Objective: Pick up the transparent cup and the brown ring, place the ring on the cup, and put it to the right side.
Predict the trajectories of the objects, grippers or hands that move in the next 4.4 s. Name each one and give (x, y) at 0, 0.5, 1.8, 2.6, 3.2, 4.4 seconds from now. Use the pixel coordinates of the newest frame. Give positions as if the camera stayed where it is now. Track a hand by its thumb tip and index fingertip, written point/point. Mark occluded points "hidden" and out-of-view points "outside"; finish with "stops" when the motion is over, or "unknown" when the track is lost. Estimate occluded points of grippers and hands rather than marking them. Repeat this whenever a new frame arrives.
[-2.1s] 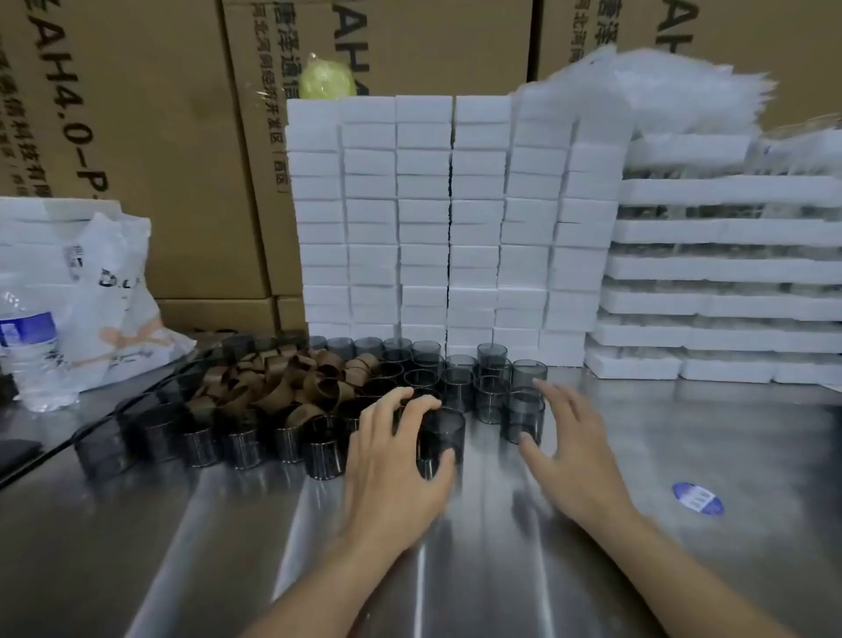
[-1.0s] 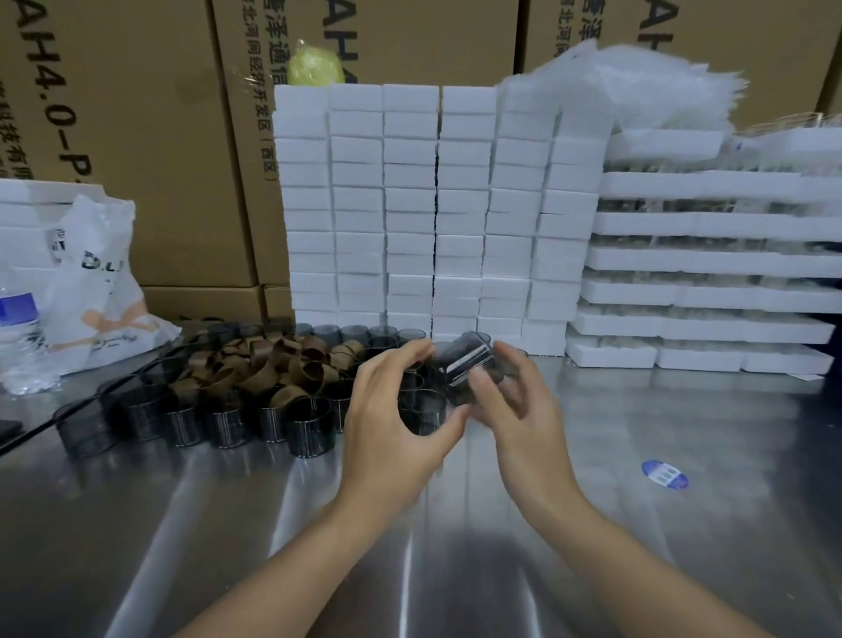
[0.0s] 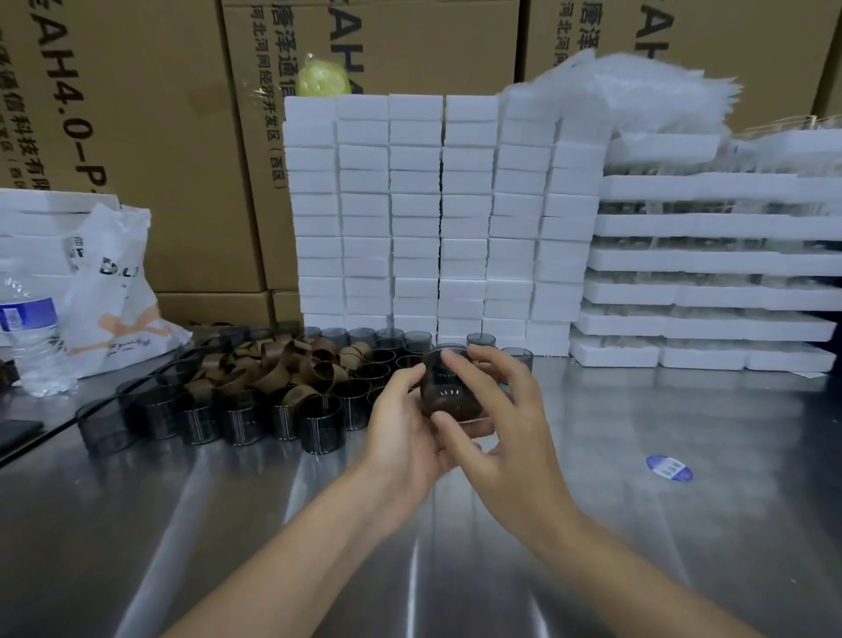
smoky transparent ribbed cup: (450, 383) (456, 385) (529, 420) (489, 387) (483, 396) (466, 421)
brown sleeve ring: hidden hidden (282, 357) (435, 409) (445, 405) (461, 426)
left hand: (429, 360)/(487, 372) (434, 371)/(467, 366) (292, 354)/(297, 335) (431, 390)/(429, 370) (446, 390)/(442, 375) (420, 360)/(453, 374)
right hand: (445, 416)/(447, 353) (450, 392)/(466, 355) (513, 399)/(525, 403) (470, 386)/(500, 370) (455, 406)/(479, 358) (431, 430)/(459, 361)

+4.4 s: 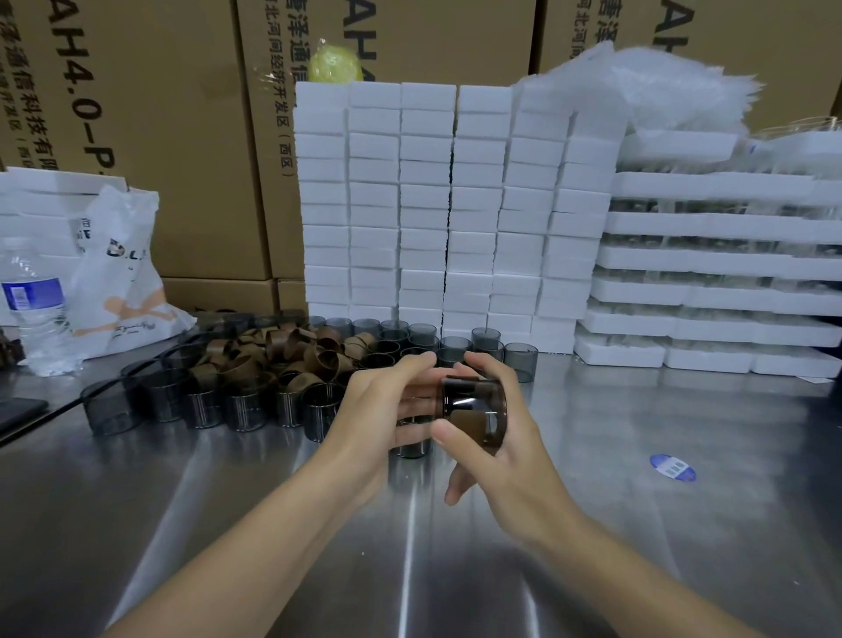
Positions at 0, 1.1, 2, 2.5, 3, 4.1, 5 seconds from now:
smoky transparent ribbed cup: (472, 412) (470, 394) (460, 403) (464, 405) (465, 403) (485, 392) (482, 392)
brown sleeve ring: (467, 417) (470, 392) (460, 399) (465, 401) (465, 401) (487, 400) (485, 394)
left hand: (428, 350)/(461, 365) (450, 370)/(501, 423) (449, 376)/(496, 400) (439, 376)/(500, 401) (447, 374)/(503, 405) (432, 358)/(478, 385) (438, 364)/(482, 359)
right hand: (438, 419)/(467, 352) (446, 411)/(469, 358) (423, 421)/(469, 410) (430, 425)/(476, 414) (430, 427)/(470, 403) (456, 391)/(478, 360) (455, 384)/(476, 373)

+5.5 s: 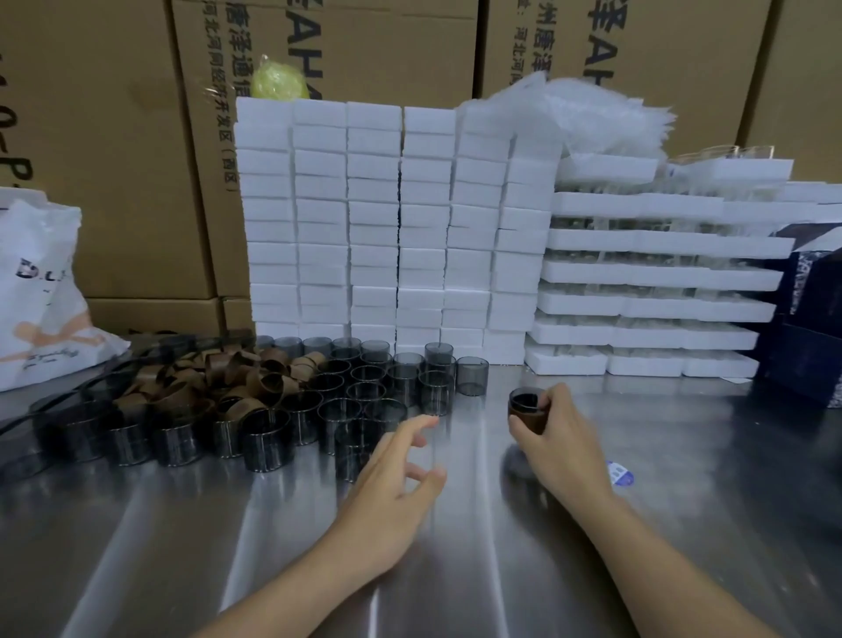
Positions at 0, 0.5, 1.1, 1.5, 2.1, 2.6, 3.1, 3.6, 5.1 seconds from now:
smoky transparent ribbed cup: (529, 410) (539, 420) (520, 372) stops
brown sleeve ring: (529, 417) (539, 427) (520, 375) stops
smoky transparent ribbed cup: (355, 449) (355, 449) (355, 449) (358, 453) (362, 459) (412, 477) (400, 425) (397, 404) (397, 384)
left hand: (441, 461)/(443, 413) (445, 468)/(450, 429) (445, 482)/(457, 471) (390, 435)/(396, 406) (392, 455)/(377, 439) (444, 504)/(416, 466) (405, 455)/(403, 382) (414, 435)/(396, 370) (393, 385)/(407, 375)
right hand: (515, 417)/(541, 413) (531, 432)/(548, 409) (524, 433)/(534, 398) (524, 437)/(528, 425) (521, 439)/(523, 430) (510, 440)/(513, 435) (411, 445)/(420, 400) (412, 435)/(425, 373) (388, 442)/(416, 350)

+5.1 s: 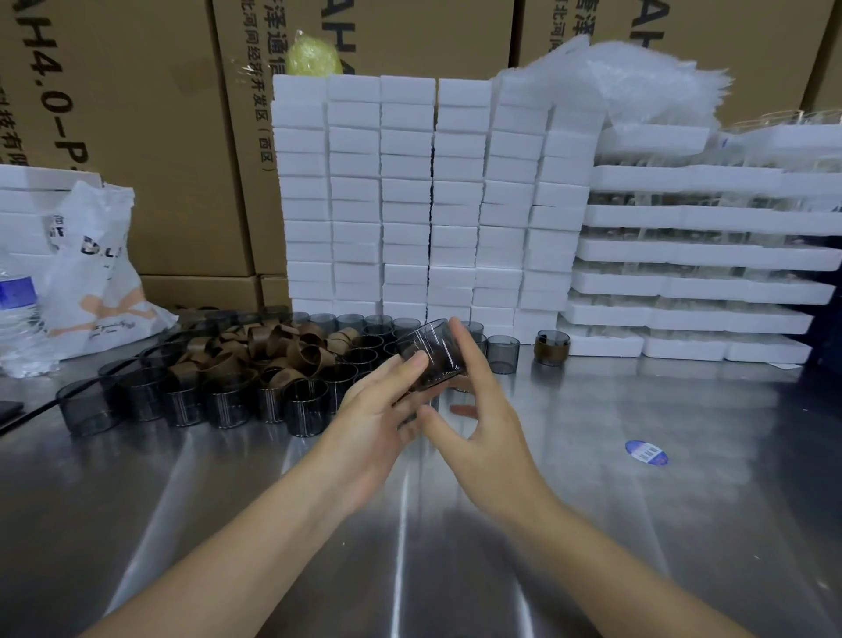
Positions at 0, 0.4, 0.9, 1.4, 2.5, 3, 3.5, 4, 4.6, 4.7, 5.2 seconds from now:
smoky transparent ribbed cup: (433, 354) (431, 359) (433, 361) (440, 362) (476, 373) (491, 398) stops
brown sleeve ring: (286, 380) (286, 380) (286, 380) (286, 380) (286, 380) hidden hidden hidden hidden hidden (298, 358)
left hand: (429, 354)/(441, 347) (427, 353)/(443, 344) (407, 339)/(442, 334) (400, 343)/(433, 330) (438, 382)/(448, 358) (321, 376)/(313, 365) (321, 366)/(311, 369) (329, 382)/(329, 365) (319, 378)/(310, 360) (322, 378)/(314, 357) (312, 353)/(314, 342)
right hand: (423, 410)/(452, 322) (421, 374)/(421, 339) (436, 380)/(419, 365) (456, 362)/(422, 363) (460, 375)/(475, 371) (471, 405)/(500, 396) stops

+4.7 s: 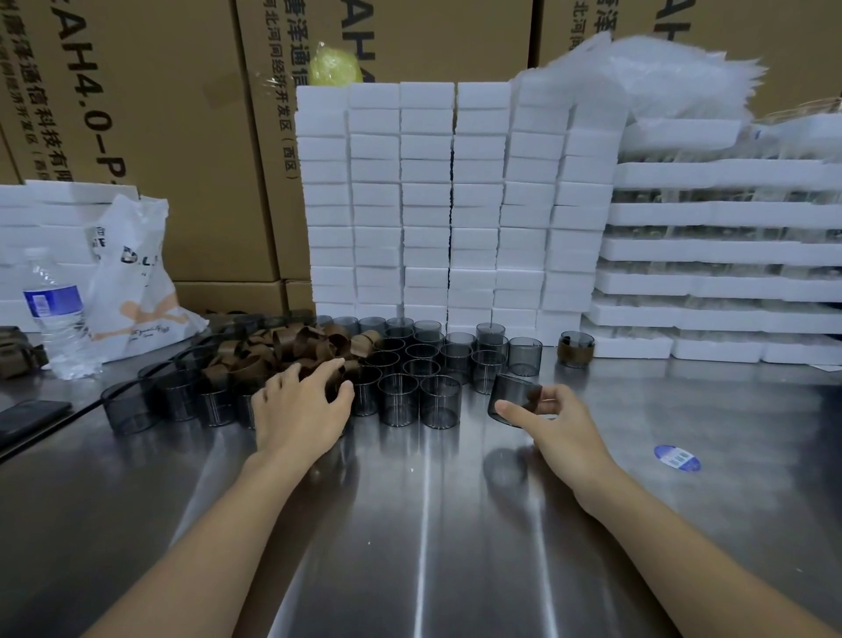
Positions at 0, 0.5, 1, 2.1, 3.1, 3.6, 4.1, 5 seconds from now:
smoky transparent ribbed cup: (514, 400) (513, 400) (530, 390) (503, 392) (479, 407) (460, 430) (461, 374) (454, 386)
brown sleeve ring: hidden (323, 361) (419, 371) (465, 392) (461, 413) (457, 440) (457, 374) (452, 375)
left hand: (346, 380)/(338, 360) (336, 356)/(338, 346) (407, 373)/(416, 339) (464, 422)/(466, 364) (446, 360)/(467, 395) (453, 374)/(482, 388) (437, 369)/(447, 358) (426, 367)/(474, 391)
right hand: (496, 401)/(523, 395) (495, 403)/(523, 396) (509, 390)/(535, 365) (450, 408)/(495, 364) (436, 418)/(469, 377) (429, 435)/(455, 355) (476, 381)/(478, 360) (452, 412)/(476, 360)

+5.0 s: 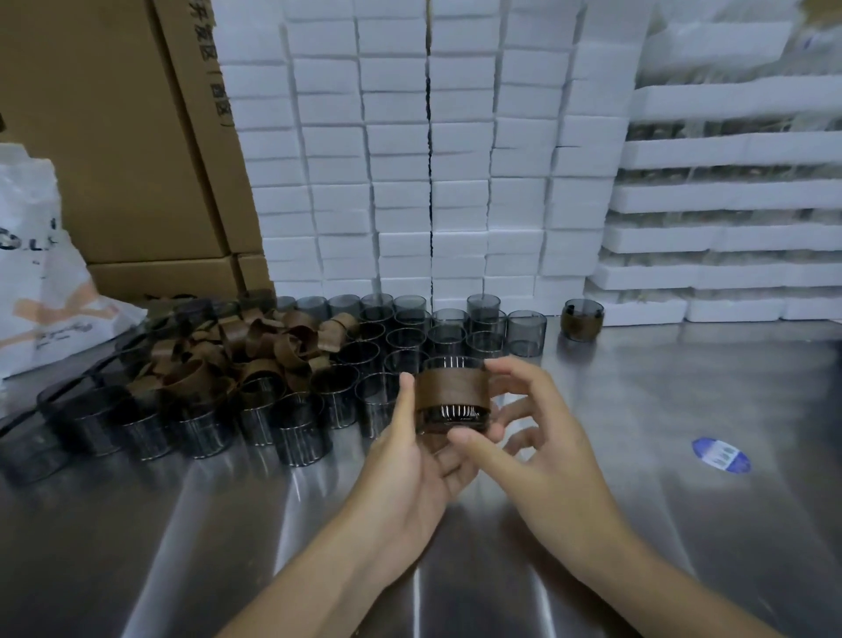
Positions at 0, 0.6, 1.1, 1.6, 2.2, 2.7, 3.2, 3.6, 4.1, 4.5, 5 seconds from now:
smoky transparent ribbed cup: (453, 395) (456, 401) (447, 409) (446, 413) (655, 369) (631, 374) (613, 350) stops
brown sleeve ring: (453, 389) (456, 401) (447, 409) (446, 414) (655, 375) (631, 379) (613, 356) stops
smoky transparent ribbed cup: (300, 429) (300, 429) (300, 429) (300, 429) (300, 429) (300, 429) (300, 429) (304, 432) (308, 436) (348, 472) (425, 477)
left hand: (415, 374)/(477, 396) (425, 375)/(494, 398) (424, 386)/(495, 412) (423, 393)/(488, 404) (449, 400)/(477, 387) (452, 402)/(496, 411) (480, 412)/(510, 428) (365, 395)/(366, 371) (351, 423)/(321, 394) (402, 451)/(379, 425) (458, 519)/(432, 453)
right hand: (457, 443)/(484, 365) (455, 449)/(491, 389) (435, 464)/(482, 395) (437, 466)/(481, 399) (622, 377)/(666, 371) (633, 382)/(642, 354) (642, 391)/(626, 354) (615, 404)/(610, 389) (613, 404)/(608, 390) (614, 406)/(609, 392) (553, 404)/(557, 420)

